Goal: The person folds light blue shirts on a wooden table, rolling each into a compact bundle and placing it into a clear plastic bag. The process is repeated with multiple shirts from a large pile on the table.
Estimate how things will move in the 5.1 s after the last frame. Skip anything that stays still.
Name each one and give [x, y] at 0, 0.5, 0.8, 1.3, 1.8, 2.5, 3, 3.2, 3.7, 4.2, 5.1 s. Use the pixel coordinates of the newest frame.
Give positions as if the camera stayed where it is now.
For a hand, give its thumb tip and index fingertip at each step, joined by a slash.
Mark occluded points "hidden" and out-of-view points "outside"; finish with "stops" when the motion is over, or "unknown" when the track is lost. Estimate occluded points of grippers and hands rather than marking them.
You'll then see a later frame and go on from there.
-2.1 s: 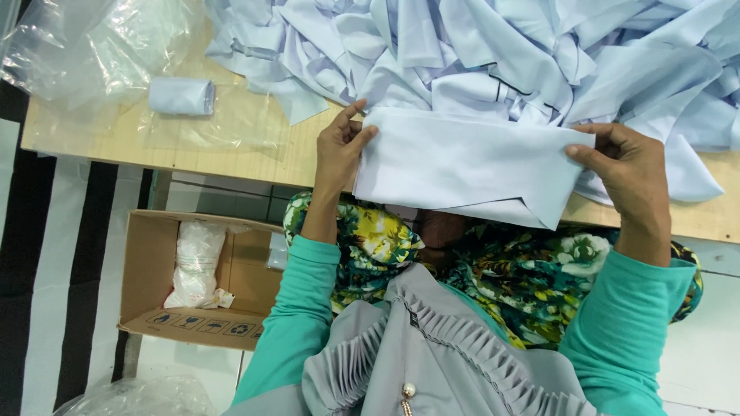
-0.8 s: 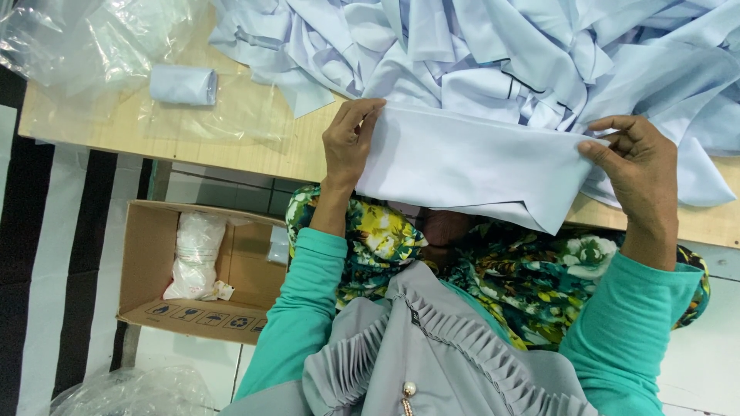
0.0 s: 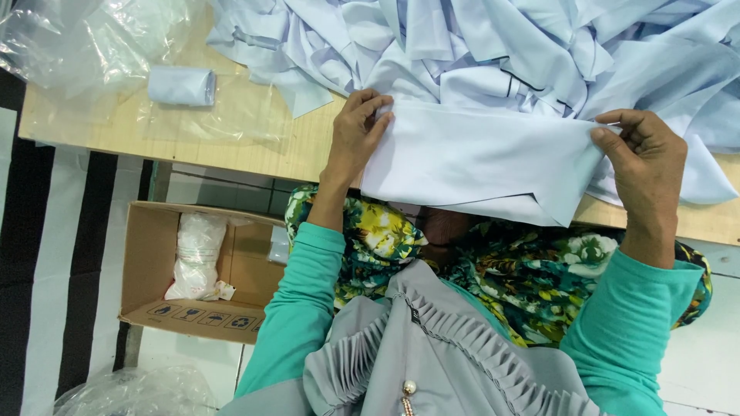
left hand: [389, 114]/[389, 99] [386, 113]/[378, 85] [383, 114]/[363, 72] [381, 104]/[368, 74] [381, 97]/[375, 76] [385, 99]/[387, 83] [409, 212]/[410, 191] [392, 203]/[411, 190] [397, 193]/[402, 190] [398, 186]/[402, 179] [396, 191]/[403, 184]
right hand: [595, 129]/[600, 122] [591, 131]/[603, 121] [593, 132]/[603, 122] [591, 132]/[601, 123] [594, 133]/[598, 119] [595, 132]/[589, 123] [543, 193]/[554, 171] [516, 228]/[526, 198] [547, 213]/[541, 206] [561, 192]/[558, 187] [568, 183]/[570, 175]

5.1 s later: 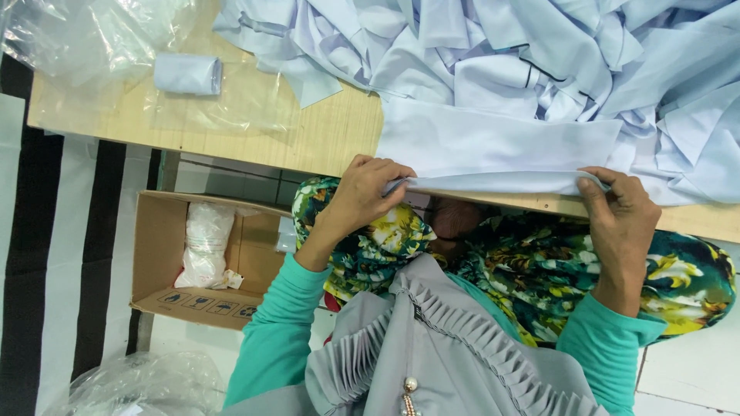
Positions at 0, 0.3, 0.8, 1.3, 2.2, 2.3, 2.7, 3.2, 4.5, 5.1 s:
left hand: [404, 184]/[411, 177] [398, 175]/[406, 154] [393, 155]/[391, 129] [396, 141]/[401, 127] [392, 143]/[401, 135] [393, 144]/[401, 134] [395, 143]/[402, 136] [395, 141]/[405, 135] [395, 159]/[381, 158] [406, 168]/[374, 129]
right hand: [585, 178]/[587, 169] [587, 180]/[597, 165] [604, 182]/[618, 168] [604, 181]/[614, 174] [602, 173]/[617, 174] [602, 172]/[614, 175] [595, 173]/[601, 172] [429, 180]/[429, 168] [409, 173]/[407, 155] [423, 175]/[422, 165]

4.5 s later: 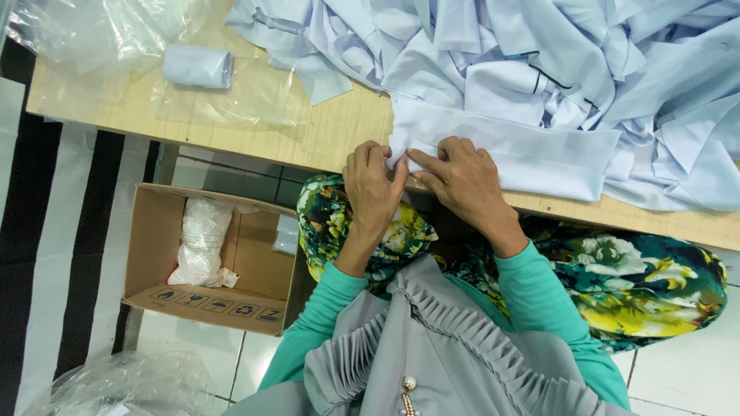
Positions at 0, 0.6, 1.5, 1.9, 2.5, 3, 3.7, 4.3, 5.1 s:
left hand: [403, 158]/[389, 157] [413, 167]/[385, 128] [423, 175]/[431, 150] [396, 167]/[386, 140] [401, 142]/[399, 130] [402, 136]/[397, 130] [406, 129]/[400, 119] [406, 156]/[388, 154] [419, 166]/[427, 158]
right hand: [417, 172]/[415, 155] [430, 175]/[428, 166] [437, 158]/[444, 155] [444, 147]/[440, 141] [442, 157]/[439, 150] [440, 161]/[436, 154] [431, 161]/[424, 148] [432, 163]/[423, 149] [447, 141]/[441, 141]

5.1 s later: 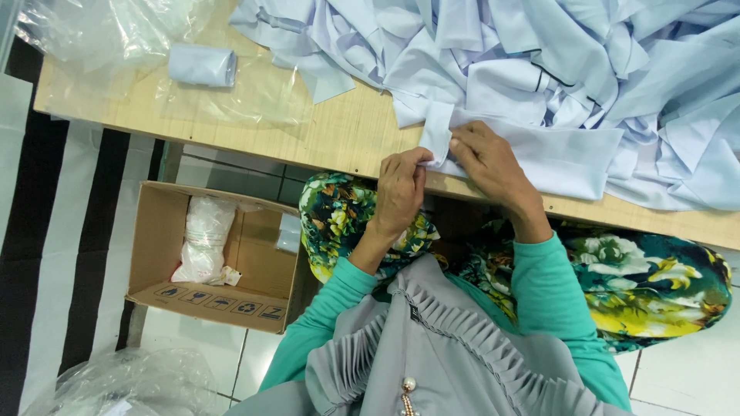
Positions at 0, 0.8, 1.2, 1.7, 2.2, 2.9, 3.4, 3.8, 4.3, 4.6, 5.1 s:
light blue shirt: [519, 155] [520, 154] [522, 153] [516, 155] [527, 157] [533, 157] [535, 158] [530, 158] [521, 154] [520, 155] [488, 157]
left hand: [422, 164]/[430, 156] [430, 161]/[433, 147] [442, 159]/[428, 133] [427, 153]/[420, 128] [445, 169]/[451, 141] [450, 176]/[460, 160] [459, 167]/[463, 144] [459, 171]/[460, 147] [458, 184]/[455, 158] [457, 180]/[451, 155] [414, 165]/[418, 145]
right hand: [450, 139]/[444, 139] [442, 138]/[456, 125] [460, 135]/[453, 122] [456, 161]/[449, 132] [450, 141]/[460, 113] [473, 138]/[483, 104] [473, 135]/[475, 124] [473, 159]/[471, 142] [467, 168]/[461, 150] [466, 166]/[463, 147] [449, 166]/[435, 153]

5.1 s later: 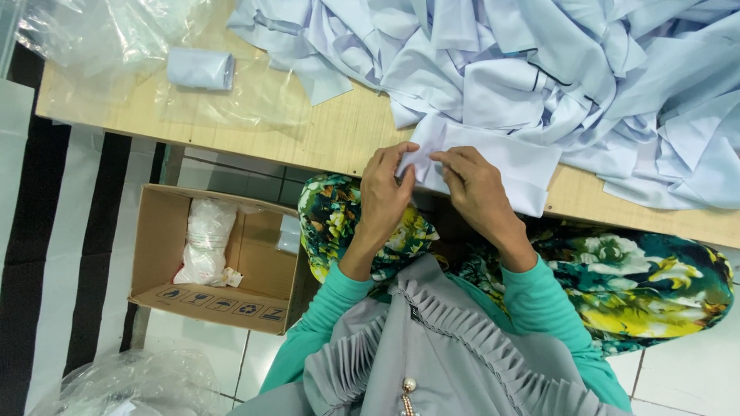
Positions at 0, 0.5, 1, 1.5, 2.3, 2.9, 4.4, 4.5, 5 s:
light blue shirt: [486, 157] [492, 157] [502, 163] [482, 162] [469, 163] [467, 182] [464, 143] stops
left hand: [412, 166]/[416, 146] [424, 173]/[417, 140] [432, 185]/[447, 160] [438, 192]/[454, 181] [451, 178]/[435, 149] [436, 156]/[455, 116] [457, 210]/[441, 153] [450, 202]/[443, 159] [453, 191]/[456, 170]
right hand: [446, 167]/[433, 154] [440, 158]/[436, 145] [459, 150]/[464, 126] [469, 149]/[474, 109] [460, 144]/[467, 109] [460, 158]/[447, 113] [472, 105]/[475, 91] stops

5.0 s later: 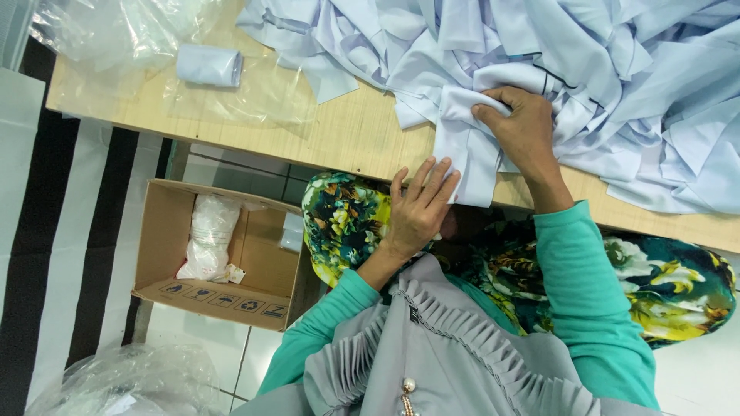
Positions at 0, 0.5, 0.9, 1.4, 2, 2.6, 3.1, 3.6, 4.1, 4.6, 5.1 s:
light blue shirt: [469, 146] [468, 148] [468, 153] [469, 160] [468, 164] [467, 162] [462, 164] [459, 158] [455, 161] [456, 167] [465, 171]
left hand: [458, 192]/[461, 172] [461, 192]/[465, 171] [459, 185]/[464, 168] [459, 184]/[467, 168] [459, 184]/[463, 174] [460, 184]/[466, 172] [458, 183]/[462, 171] [458, 180]/[453, 168] [455, 192]/[452, 176] [434, 194]/[441, 181] [445, 167]/[435, 150]
right hand: [478, 104]/[481, 93] [478, 107]/[481, 95] [469, 123]/[474, 111] [469, 133]/[467, 137] [476, 147]/[470, 148] [486, 133]/[478, 124] [454, 150]/[463, 134] [457, 142]/[466, 128] [458, 158]/[455, 158] [468, 180]/[454, 176] [470, 194]/[448, 181]

